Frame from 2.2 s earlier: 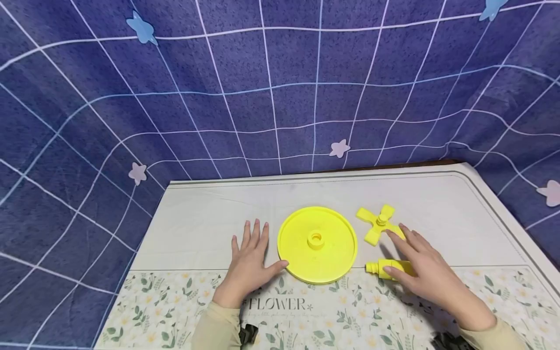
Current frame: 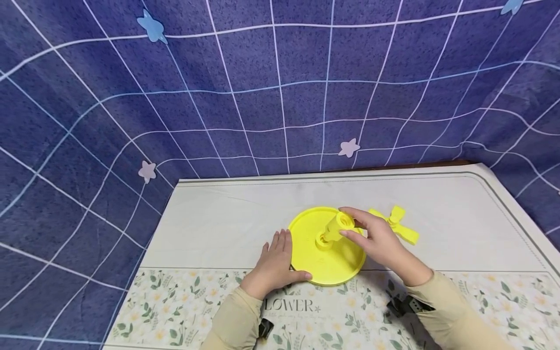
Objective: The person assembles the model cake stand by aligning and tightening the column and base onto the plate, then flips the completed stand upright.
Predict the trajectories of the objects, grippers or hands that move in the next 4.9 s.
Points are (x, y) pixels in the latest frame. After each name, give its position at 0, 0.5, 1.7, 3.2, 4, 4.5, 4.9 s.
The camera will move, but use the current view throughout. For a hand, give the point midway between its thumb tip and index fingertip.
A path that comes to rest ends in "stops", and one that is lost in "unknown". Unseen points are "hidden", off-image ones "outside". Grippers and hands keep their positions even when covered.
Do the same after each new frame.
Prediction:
yellow threaded column: (336, 227) (326, 232) stops
right hand: (335, 221) (318, 225) (312, 222) stops

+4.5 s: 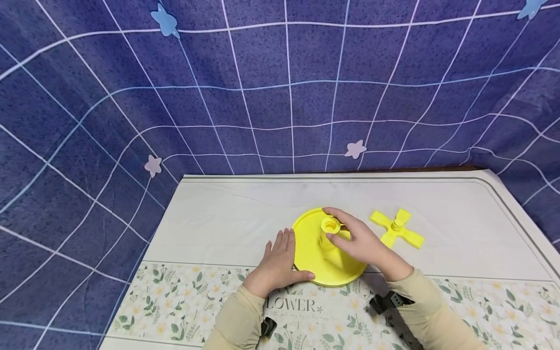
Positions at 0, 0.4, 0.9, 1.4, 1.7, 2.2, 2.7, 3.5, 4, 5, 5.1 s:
right hand: (320, 221) (319, 226) (320, 229) (319, 222) (320, 223) (321, 228) (321, 228) (320, 225) (321, 225) (361, 222) (377, 221)

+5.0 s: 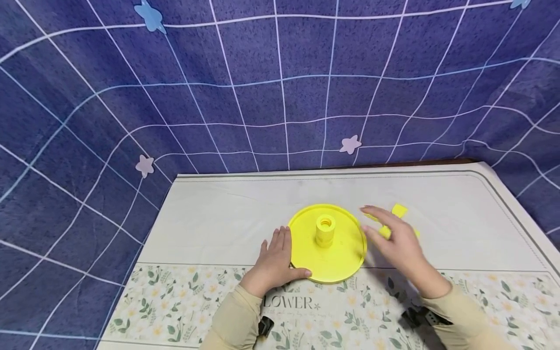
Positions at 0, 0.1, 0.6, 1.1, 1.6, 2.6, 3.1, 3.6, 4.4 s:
yellow cross-shaped base: (393, 220) (389, 222) (390, 224) (390, 222) (387, 212) (359, 220) (336, 219) (322, 213) (324, 216)
right hand: (356, 218) (372, 217) (406, 236) (409, 234) (402, 212) (361, 203) (325, 207) (308, 218) (300, 228)

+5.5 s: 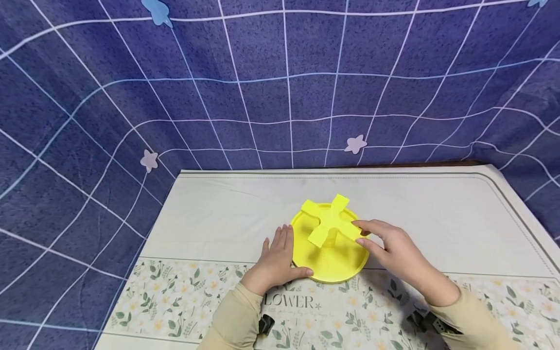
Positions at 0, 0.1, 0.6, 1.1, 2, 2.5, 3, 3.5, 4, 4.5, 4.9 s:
right hand: (349, 231) (346, 235) (332, 244) (351, 217) (342, 240) (333, 242) (350, 211) (349, 223) (337, 240) (335, 240) (352, 209)

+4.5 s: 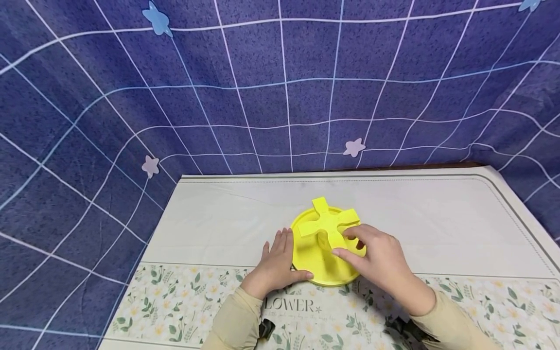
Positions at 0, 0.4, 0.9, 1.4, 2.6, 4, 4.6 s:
yellow threaded column: (324, 238) (324, 238) (324, 238) (324, 238) (324, 238) (326, 238) (332, 229)
yellow cross-shaped base: (328, 223) (328, 223) (328, 222) (329, 223) (328, 223) (325, 216) (331, 204)
right hand: (334, 242) (351, 211) (351, 224) (342, 242) (339, 246) (360, 247) (368, 249)

